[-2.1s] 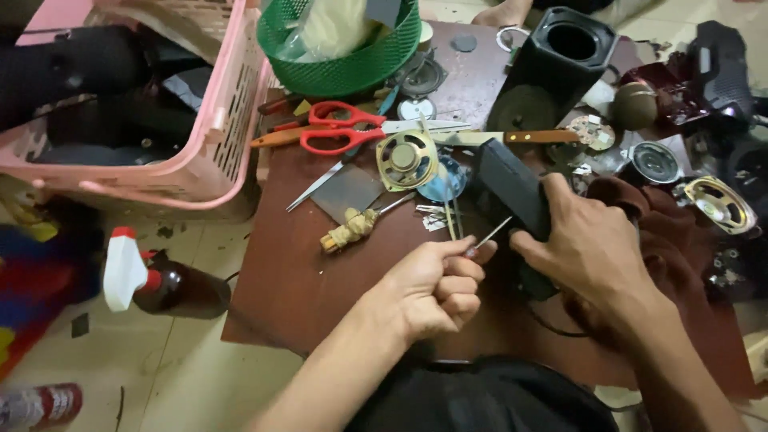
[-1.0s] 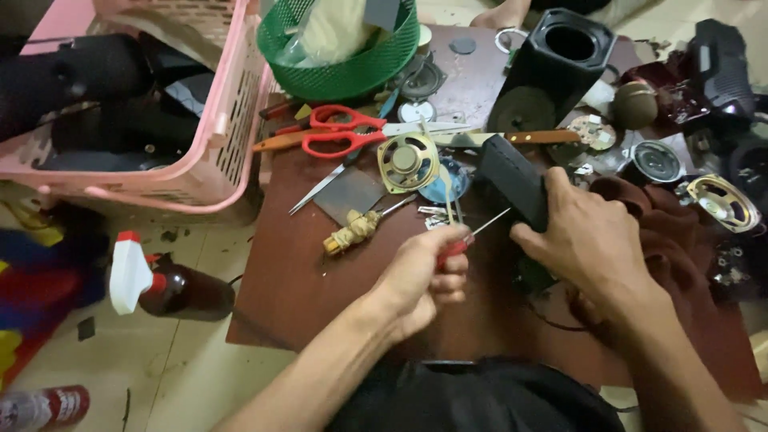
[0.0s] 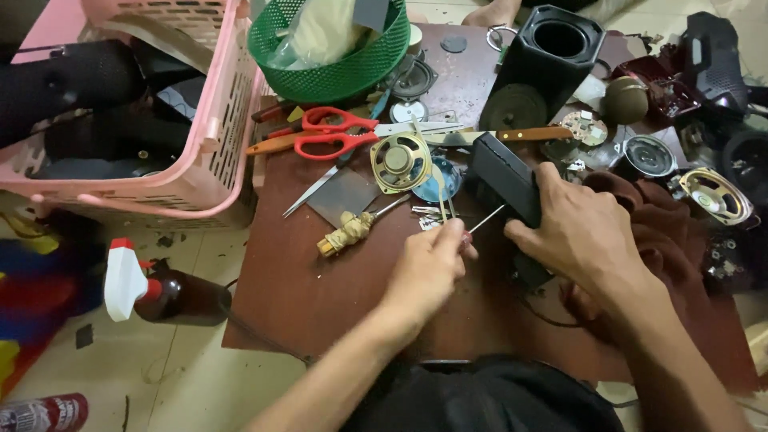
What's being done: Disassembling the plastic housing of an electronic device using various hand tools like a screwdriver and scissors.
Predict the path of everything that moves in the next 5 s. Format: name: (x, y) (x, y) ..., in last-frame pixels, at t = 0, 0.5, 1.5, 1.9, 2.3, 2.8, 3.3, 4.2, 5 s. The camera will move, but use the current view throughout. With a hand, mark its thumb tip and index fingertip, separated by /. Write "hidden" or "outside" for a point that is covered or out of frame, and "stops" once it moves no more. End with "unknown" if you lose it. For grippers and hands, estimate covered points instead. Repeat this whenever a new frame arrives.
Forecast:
black plastic speaker housing: (514, 198) (515, 198) (515, 199) (515, 199) (515, 198) (525, 215) (526, 216) (518, 208) (505, 196)
small red-handled screwdriver: (467, 234) (472, 231) (468, 240) (464, 235) (468, 237) (462, 238) (436, 228) (470, 198) (456, 187)
left hand: (454, 224)/(471, 257) (466, 238)/(457, 255) (457, 229)/(465, 258) (454, 219)/(464, 259) (460, 225)/(469, 261) (453, 226)/(454, 267) (477, 222)/(458, 231) (563, 214)/(517, 212) (554, 205)/(498, 213)
right hand: (520, 223)/(553, 193) (519, 224)/(554, 195) (519, 224)/(553, 192) (518, 224)/(554, 195) (518, 223)/(553, 192) (532, 212)/(540, 194) (545, 206)/(519, 201) (543, 179)/(518, 204) (531, 183)/(513, 200)

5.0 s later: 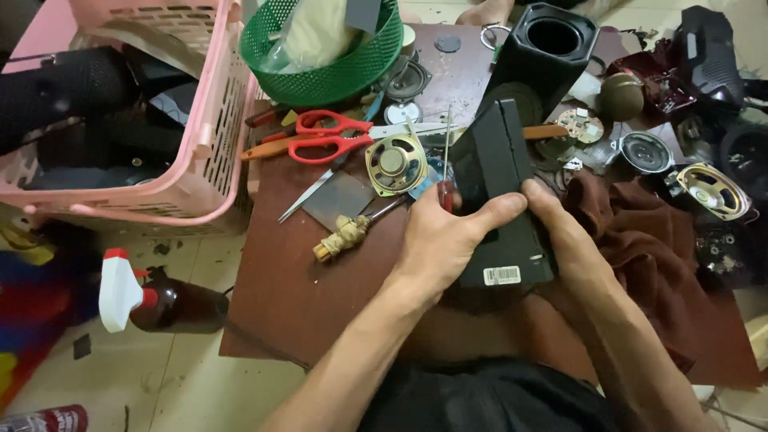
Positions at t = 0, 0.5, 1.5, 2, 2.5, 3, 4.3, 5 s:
black plastic speaker housing: (497, 192) (497, 184) (521, 196) (518, 197) (512, 199) (512, 195) (512, 186) (514, 186)
small red-handled screwdriver: (445, 185) (443, 182) (464, 208) (478, 217) (481, 220) (475, 220) (459, 215) (466, 225)
left hand: (545, 202)/(489, 210) (544, 189)/(505, 196) (469, 220)/(464, 224) (480, 228)/(465, 241) (481, 233)/(466, 241) (477, 222)/(469, 254) (463, 218)/(442, 222) (467, 234)/(460, 237)
right hand: (524, 178)/(506, 195) (529, 175)/(508, 198) (550, 192)/(545, 178) (559, 199)/(541, 188) (551, 203)/(540, 180) (532, 214)/(546, 169) (519, 214)/(537, 160) (523, 214)/(541, 159)

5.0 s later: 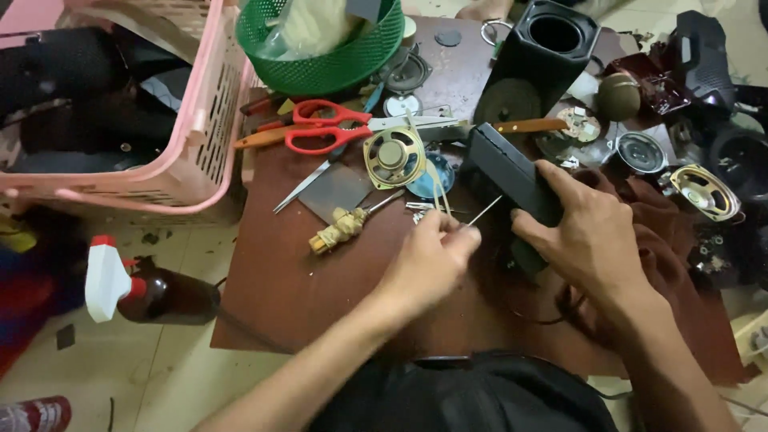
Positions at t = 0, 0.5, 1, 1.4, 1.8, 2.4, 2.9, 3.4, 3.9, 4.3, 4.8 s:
black plastic speaker housing: (515, 190) (517, 183) (518, 191) (517, 187) (517, 187) (518, 189) (518, 192) (513, 188) (519, 189) (513, 189) (534, 194)
small red-handled screwdriver: (466, 227) (478, 208) (466, 225) (476, 210) (468, 223) (480, 213) (473, 223) (462, 226) (467, 214) (467, 233) (461, 227)
left hand: (467, 236)/(459, 239) (471, 214)/(465, 247) (465, 233)/(453, 223) (470, 219)/(460, 234) (455, 205)/(457, 227) (469, 213)/(469, 241) (469, 231)/(459, 229) (453, 214)/(463, 230) (467, 215)/(450, 221) (455, 221)/(476, 240) (457, 233)/(443, 222)
right hand: (522, 218)/(542, 163) (526, 213)/(542, 158) (526, 221)/(546, 167) (527, 216)/(546, 160) (527, 215)/(548, 163) (530, 220)/(550, 166) (527, 220)/(547, 169) (522, 220)/(541, 164) (529, 217)/(551, 172) (524, 220)/(543, 172) (536, 219)/(576, 188)

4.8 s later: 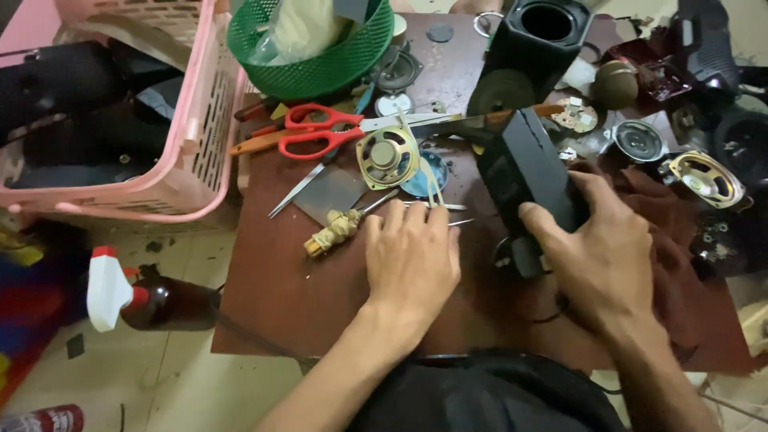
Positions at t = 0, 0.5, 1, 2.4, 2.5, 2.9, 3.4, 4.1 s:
black plastic speaker housing: (530, 187) (493, 191) (514, 220) (518, 217) (529, 217) (544, 210) (535, 206) (519, 219)
small red-handled screwdriver: (452, 224) (408, 222) stops
flat screwdriver with rubber-wrapped yellow handle: (342, 227) (342, 227) (342, 227) (342, 227) (342, 227) (353, 218) (357, 224) (432, 214)
left hand: (453, 230)/(439, 220) (515, 212)/(506, 196) (530, 245)/(513, 235) (514, 238)/(500, 234) (467, 206)/(441, 181) (362, 231)/(340, 211) (359, 232)/(339, 217) (448, 211)/(455, 207)
right hand: (532, 212)/(573, 179) (563, 216)/(514, 182) (561, 159)/(524, 179) (550, 184)/(520, 186) (564, 170)/(532, 178) (567, 163)/(547, 186) (553, 159)/(534, 188) (500, 173)/(517, 205)

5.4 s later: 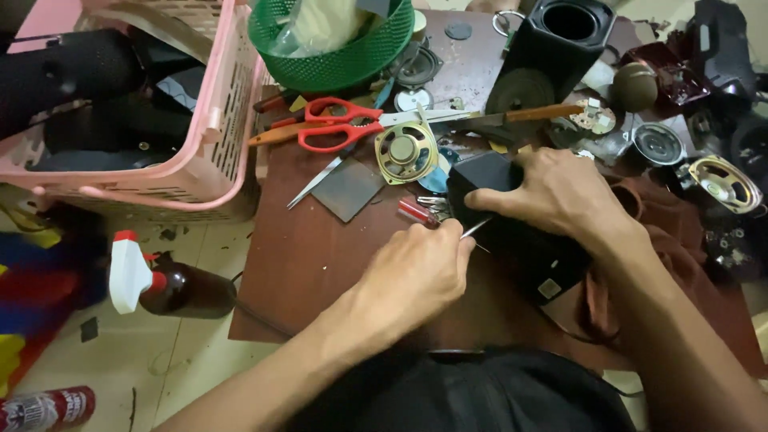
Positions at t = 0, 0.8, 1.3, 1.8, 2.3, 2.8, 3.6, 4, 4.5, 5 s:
flat screwdriver with rubber-wrapped yellow handle: (446, 244) (466, 247) (467, 242) (465, 239) (455, 241) (464, 245) (480, 246) (478, 240) (475, 240) (472, 241)
left hand: (461, 245)/(446, 253) (482, 237)/(472, 272) (484, 232)/(472, 257) (460, 249)/(453, 245) (472, 239)/(466, 256) (480, 237)/(482, 261) (498, 236)/(506, 254) (497, 229)/(502, 252) (483, 241)/(480, 244) (483, 242)/(479, 266)
right hand: (467, 203)/(521, 190) (473, 200)/(516, 202) (470, 199)/(519, 193) (474, 200)/(505, 193) (472, 193)/(502, 204) (478, 192)/(503, 204) (489, 182)/(507, 194) (494, 178)/(505, 192) (477, 195)/(532, 173) (463, 190)/(520, 162)

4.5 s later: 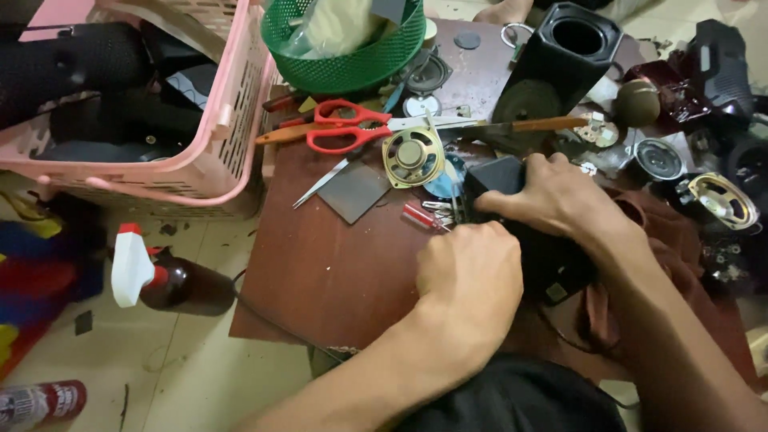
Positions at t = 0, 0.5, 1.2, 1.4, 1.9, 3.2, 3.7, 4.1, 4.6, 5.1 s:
black plastic speaker housing: (532, 234) (527, 239) (532, 221) (539, 209) (508, 183) (540, 202) (529, 232) (545, 214) stops
flat screwdriver with rubber-wrapped yellow handle: (481, 250) (477, 251) (448, 242) (449, 259) (454, 223) (488, 250) (478, 246) (475, 258) (495, 241) (511, 226)
left hand: (487, 251)/(484, 253) (487, 252)/(481, 275) (469, 243)/(483, 246) (472, 237)/(490, 249) (459, 227)/(453, 238) (505, 224)/(494, 250) (493, 241)/(489, 269) (484, 256)/(475, 274) (503, 238)/(499, 249) (502, 242)/(495, 243)
right hand: (481, 206)/(533, 187) (467, 201)/(522, 176) (548, 202)/(562, 207) (558, 218)/(552, 210) (504, 213)/(552, 166) (573, 174)/(537, 207) (478, 200)/(520, 164) (499, 154)/(522, 129) (509, 150)/(524, 141) (510, 144)/(531, 132)

